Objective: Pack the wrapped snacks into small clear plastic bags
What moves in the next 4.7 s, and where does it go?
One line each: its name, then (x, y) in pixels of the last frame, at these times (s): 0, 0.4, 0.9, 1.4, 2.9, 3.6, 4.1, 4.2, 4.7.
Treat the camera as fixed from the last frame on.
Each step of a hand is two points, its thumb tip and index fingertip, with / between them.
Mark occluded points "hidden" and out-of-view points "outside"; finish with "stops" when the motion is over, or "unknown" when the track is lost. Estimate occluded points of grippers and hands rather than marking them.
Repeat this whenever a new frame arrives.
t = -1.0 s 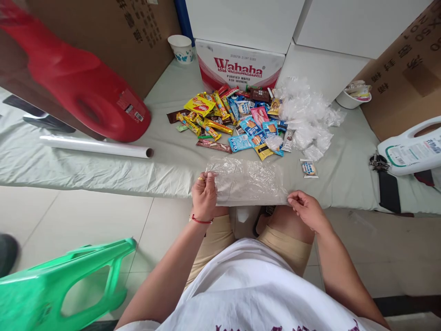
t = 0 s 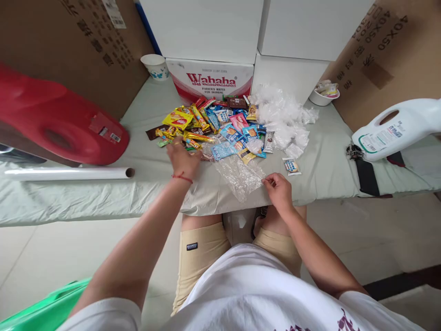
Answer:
clear plastic wrap: (240, 175) (232, 176) (235, 177) (235, 177) (210, 197) (230, 191) (218, 193) (226, 191) (206, 179)
left hand: (205, 148)/(192, 141) (255, 188)/(252, 194) (252, 189)/(251, 189) (256, 192)/(244, 184) (190, 211)/(166, 195) (203, 177)/(205, 181) (167, 180)/(161, 174) (193, 185)/(200, 178) (204, 180)/(203, 166)
right hand: (264, 179)/(265, 182) (254, 194)/(251, 198) (258, 193)/(256, 189) (253, 195)/(251, 191) (241, 177)/(243, 180) (259, 178)/(267, 164) (255, 167)/(255, 164) (254, 166)/(255, 162) (227, 138)/(227, 137)

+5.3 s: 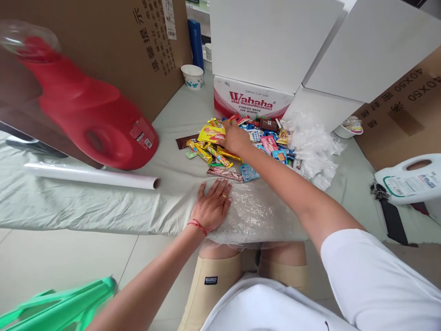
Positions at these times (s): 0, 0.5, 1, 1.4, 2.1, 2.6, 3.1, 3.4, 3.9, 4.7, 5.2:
clear plastic wrap: (254, 213) (254, 213) (254, 213) (254, 213) (254, 213) (254, 213) (251, 223) (246, 205) (254, 202) stops
yellow Nabati wafer packet: (212, 133) (233, 143) (255, 206) (255, 206) (255, 206) (255, 206) (255, 206) (255, 206) (257, 204) (243, 207) (243, 207)
pink Nabati wafer packet: (269, 144) (269, 144) (268, 143) (268, 135) (247, 205) (249, 210) (255, 208) (255, 208) (257, 203) (251, 202) (249, 202)
left hand: (230, 199)/(233, 186) (229, 199)/(232, 185) (229, 198)/(232, 184) (230, 199)/(233, 184) (230, 199)/(233, 184) (229, 198)/(231, 184) (214, 200)/(218, 191) (205, 215)/(214, 198) (247, 229)/(252, 209) (218, 197)/(215, 205) (224, 196)/(220, 191)
right hand: (219, 141)/(223, 124) (235, 161)/(237, 143) (263, 153)/(269, 150) (263, 140)/(273, 136) (248, 218)/(245, 192) (244, 226)/(244, 195) (271, 216)/(262, 215) (266, 189)/(265, 194) (262, 189)/(259, 190) (268, 192)/(270, 195) (245, 176)/(244, 175)

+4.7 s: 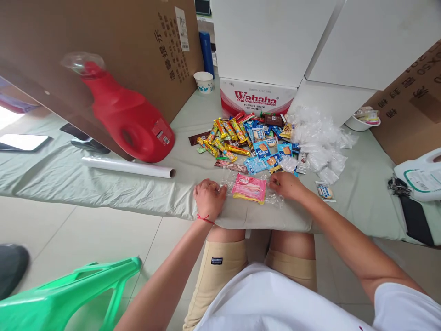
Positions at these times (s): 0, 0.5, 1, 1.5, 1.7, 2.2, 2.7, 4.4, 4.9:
clear plastic wrap: (249, 188) (251, 188) (233, 186) (253, 189) (259, 194) (261, 195) (241, 187) hidden (357, 128)
yellow Nabati wafer packet: (248, 198) (248, 198) (252, 196) (256, 194) (258, 193) (260, 196) hidden hidden hidden
pink Nabati wafer packet: (249, 188) (248, 188) (233, 186) (250, 185) (248, 188) (250, 189) (241, 187) hidden (357, 128)
left hand: (223, 186)/(221, 193) (229, 185)/(225, 181) (224, 179)/(223, 182) (238, 182)/(242, 185) (245, 190)/(245, 191) (253, 199)/(249, 192) (231, 188)/(230, 184) unknown
right hand: (270, 183)/(273, 186) (248, 167)/(247, 167) (234, 192)/(237, 194) (236, 209)/(230, 202) (273, 184)/(266, 187) (271, 194)/(272, 198) (247, 185)/(245, 187) unknown

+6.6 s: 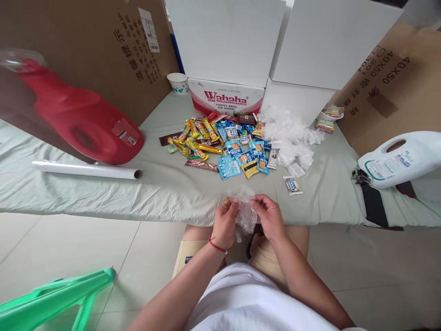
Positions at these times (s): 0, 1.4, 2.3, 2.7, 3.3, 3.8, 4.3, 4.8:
clear plastic wrap: (245, 208) (233, 207) (236, 208) (231, 206) (238, 202) (233, 201) (241, 204) (240, 201)
left hand: (242, 198)/(238, 207) (222, 189)/(217, 197) (214, 183)/(208, 196) (199, 197)/(202, 203) (227, 187)/(220, 190) (222, 191)/(216, 192) (216, 201)/(218, 198) (225, 194)/(227, 184)
right hand: (250, 201)/(252, 202) (243, 203)/(244, 202) (262, 215)/(259, 202) (250, 200)/(251, 205) (284, 197)/(285, 200) (250, 182)/(251, 187) (264, 193)/(266, 199) (252, 203)/(255, 183)

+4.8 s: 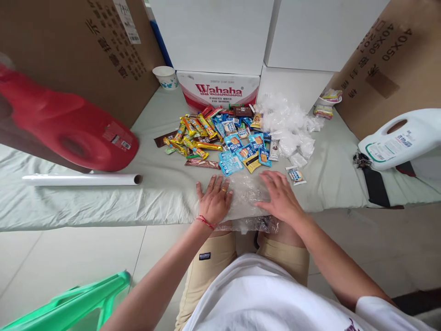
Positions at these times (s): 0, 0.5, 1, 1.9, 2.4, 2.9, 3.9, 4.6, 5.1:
yellow and black snack packet: (252, 163) (252, 163) (257, 159) (266, 167) (242, 191) (242, 191) hidden hidden hidden
yellow chocolate chip cookie packet: (257, 120) (257, 120) (257, 120) (257, 120) (257, 120) (255, 123) (241, 193) stops
left hand: (231, 192)/(231, 181) (228, 191)/(229, 179) (233, 193)/(229, 177) (228, 193)/(224, 178) (227, 193)/(225, 178) (227, 193)/(225, 178) (223, 194)/(219, 178) (210, 222)/(218, 212) (204, 220)/(212, 217)
right hand: (258, 198)/(259, 178) (272, 170)/(266, 165) (255, 162)/(254, 151) (262, 169)/(261, 157) (245, 143)/(244, 142) (250, 121)/(258, 114) (249, 204)/(238, 185) (279, 154)/(276, 145) (273, 214)/(264, 213)

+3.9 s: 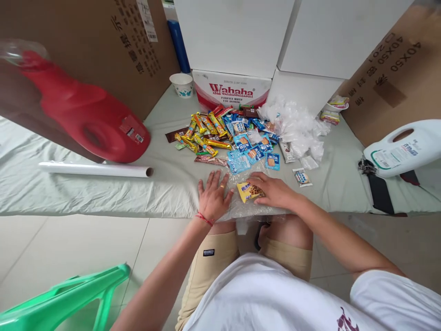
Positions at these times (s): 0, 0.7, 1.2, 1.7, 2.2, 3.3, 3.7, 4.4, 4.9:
clear plastic wrap: (249, 200) (253, 195) (251, 196) (250, 183) (254, 182) (251, 187) (250, 185) (241, 183) (249, 186)
yellow chocolate chip cookie packet: (249, 190) (250, 189) (250, 189) (253, 177) (254, 177) (254, 177) (254, 177) (244, 188) (249, 184)
left hand: (231, 190)/(227, 175) (217, 217)/(225, 208) (212, 215)/(220, 212) unknown
right hand: (256, 202)/(246, 182) (287, 155)/(284, 146) (279, 213)/(270, 211) (281, 176)/(278, 175) (249, 163)/(247, 164) (251, 168)/(244, 147) (237, 159)/(241, 162) (236, 175)/(236, 178) (239, 204)/(236, 199)

